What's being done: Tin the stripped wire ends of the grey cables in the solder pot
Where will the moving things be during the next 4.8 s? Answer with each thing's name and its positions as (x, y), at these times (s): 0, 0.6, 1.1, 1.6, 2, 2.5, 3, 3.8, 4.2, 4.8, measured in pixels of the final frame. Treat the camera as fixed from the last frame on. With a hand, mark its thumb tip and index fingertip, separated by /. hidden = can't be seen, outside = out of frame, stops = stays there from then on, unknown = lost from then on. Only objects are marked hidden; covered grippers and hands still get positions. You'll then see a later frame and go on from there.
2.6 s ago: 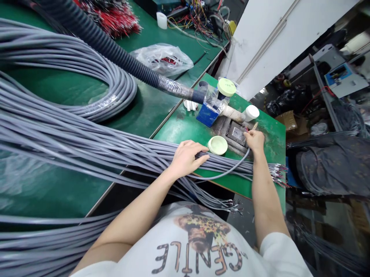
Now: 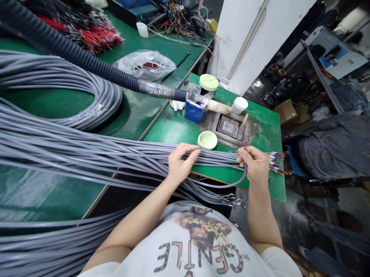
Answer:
grey cable with stripped wire ends: (241, 179) (241, 190) (239, 192) (236, 188) (235, 188) (236, 189) (237, 196) (229, 217) (229, 203) (232, 198)
left hand: (200, 151)/(201, 148) (236, 160)/(231, 165) (238, 160)/(230, 167) (234, 155)/(228, 160) (238, 170)/(238, 166) (240, 174)/(240, 175) (242, 185)/(244, 184) (238, 210)/(237, 210) (235, 194)/(234, 195) (235, 188)/(234, 188)
right hand: (239, 149)/(238, 157) (237, 161)/(235, 172) (237, 162)/(235, 174) (235, 163)/(232, 167) (239, 165)/(237, 155) (245, 171)/(241, 165) (250, 169)/(250, 176) (263, 164)/(262, 172) (232, 180)/(230, 178) (241, 180)/(243, 182)

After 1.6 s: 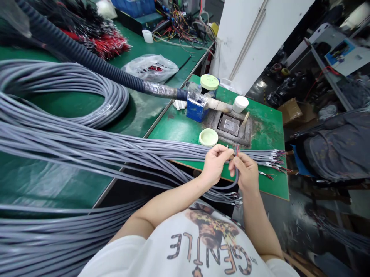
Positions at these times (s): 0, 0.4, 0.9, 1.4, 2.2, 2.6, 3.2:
grey cable with stripped wire ends: (235, 182) (235, 182) (236, 182) (236, 189) (229, 210) (228, 196) (232, 191)
left hand: (233, 149)/(228, 155) (237, 164)/(237, 160) (239, 168)/(240, 170) (241, 179)/(243, 178) (237, 203)/(237, 204) (234, 188)/(234, 189) (235, 182)/(234, 183)
right hand: (234, 158)/(231, 161) (239, 160)/(237, 151) (244, 165)/(241, 160) (249, 163)/(249, 169) (261, 158)/(260, 165) (232, 174)/(230, 172) (240, 174)/(242, 176)

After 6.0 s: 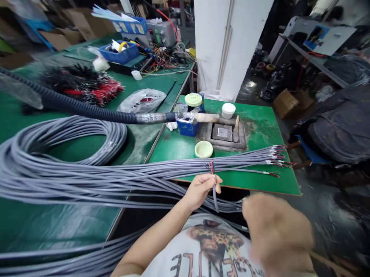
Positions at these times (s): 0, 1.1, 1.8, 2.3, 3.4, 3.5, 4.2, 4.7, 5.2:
grey cable with stripped wire ends: (215, 200) (211, 198) (214, 196) (215, 197) (229, 171) (225, 167) (217, 159) (217, 160) (218, 162)
left hand: (216, 179)/(221, 184) (208, 176)/(214, 179) (215, 179)/(219, 182) (214, 179)/(218, 182) (186, 160)/(188, 157) (178, 160)/(180, 156) stops

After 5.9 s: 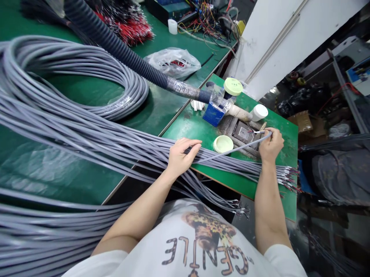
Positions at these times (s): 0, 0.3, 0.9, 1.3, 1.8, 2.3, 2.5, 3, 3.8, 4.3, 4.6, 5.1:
grey cable with stripped wire ends: (243, 146) (243, 145) (241, 143) (246, 147) (238, 187) (234, 200) (239, 203) (242, 206) (242, 203) (246, 202) (245, 200) (241, 198)
left hand: (199, 146)/(202, 144) (200, 146)/(202, 144) (201, 146)/(203, 144) (201, 146)/(203, 145) (230, 174)/(235, 174) (230, 188)/(234, 188) (237, 189)/(238, 189) (247, 194)/(243, 190) (245, 185)/(240, 182) (242, 183)/(236, 183) (241, 180)/(236, 179) (244, 176)/(239, 178)
right hand: (267, 132)/(265, 130) (264, 131)/(262, 129) (260, 129)/(258, 127) (264, 131)/(261, 128) (242, 196)/(230, 195) (243, 210)/(231, 206) (240, 205)/(239, 199) (241, 196)/(237, 200) (238, 197)/(234, 198) (234, 189)/(235, 176) (236, 184)/(236, 174) (243, 178)/(241, 174)

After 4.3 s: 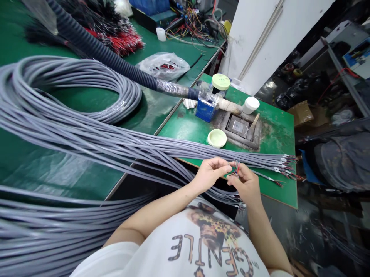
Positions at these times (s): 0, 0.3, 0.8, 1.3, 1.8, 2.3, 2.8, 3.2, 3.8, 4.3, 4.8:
grey cable with stripped wire ends: (238, 187) (238, 185) (233, 183) (246, 174) (239, 160) (239, 161) (243, 173) (232, 188) (233, 190) (235, 189) (236, 188)
left hand: (232, 168)/(228, 170) (231, 166)/(228, 166) (234, 162)/(231, 165) (224, 152)/(224, 152) (211, 145)/(212, 145) (211, 146)/(212, 145) (214, 148)/(216, 147) (231, 163)/(230, 164) (229, 160)/(228, 167) (227, 164)/(229, 162) (228, 160)/(228, 162)
right hand: (228, 176)/(228, 165) (229, 171)/(229, 162) (234, 164)/(233, 162) (252, 141)/(252, 145) (245, 128)/(247, 131) (242, 128)/(244, 131) (241, 143)/(245, 131) (227, 165)/(229, 146) (227, 171)/(230, 152) (230, 171)/(233, 152) (231, 171)/(231, 153)

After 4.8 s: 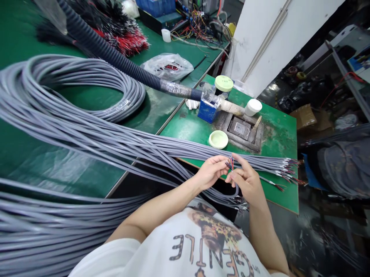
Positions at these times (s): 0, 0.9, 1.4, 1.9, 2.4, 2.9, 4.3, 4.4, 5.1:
grey cable with stripped wire ends: (236, 191) (237, 177) (233, 173) (239, 165) (240, 159) (240, 159) (229, 197) (230, 198) (241, 201)
left hand: (229, 162)/(229, 164) (214, 150)/(214, 147) (203, 146)/(204, 143) stops
right hand: (231, 173)/(232, 155) (230, 146)/(230, 150) (221, 138)/(221, 141) (241, 128)/(241, 131) (245, 130)/(246, 132) (244, 129)/(246, 132) (222, 178)/(228, 156) (223, 179)/(230, 157) (239, 189)/(244, 170)

